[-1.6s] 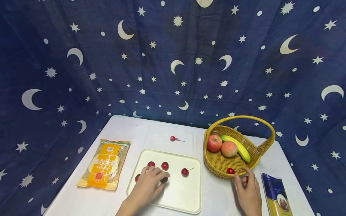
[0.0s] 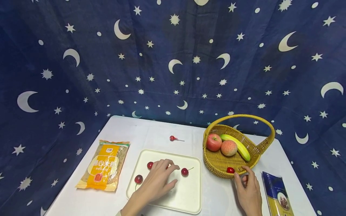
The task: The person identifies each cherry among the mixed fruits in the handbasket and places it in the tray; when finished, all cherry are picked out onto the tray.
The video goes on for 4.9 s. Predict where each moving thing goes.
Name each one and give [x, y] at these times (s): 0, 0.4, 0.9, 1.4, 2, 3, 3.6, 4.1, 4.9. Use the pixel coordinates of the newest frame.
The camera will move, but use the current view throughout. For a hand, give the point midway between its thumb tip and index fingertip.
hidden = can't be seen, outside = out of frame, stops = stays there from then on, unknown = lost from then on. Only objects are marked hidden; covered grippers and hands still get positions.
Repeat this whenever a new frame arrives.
bright red cherry: [230, 170] [230, 170] [230, 170] [230, 170] [230, 170] [229, 167] [229, 158] [229, 154] [209, 148]
left hand: [179, 176] [198, 168] [216, 166] [232, 165] [235, 172] [228, 169] [233, 162] [232, 157] [213, 150]

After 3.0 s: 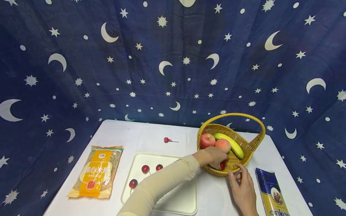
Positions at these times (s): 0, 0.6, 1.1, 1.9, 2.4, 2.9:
bright red cherry: [223, 166] [223, 156] [222, 152] [202, 148] [186, 148] hidden
left hand: [222, 168] [227, 160] [225, 155] [206, 150] [190, 151] unknown

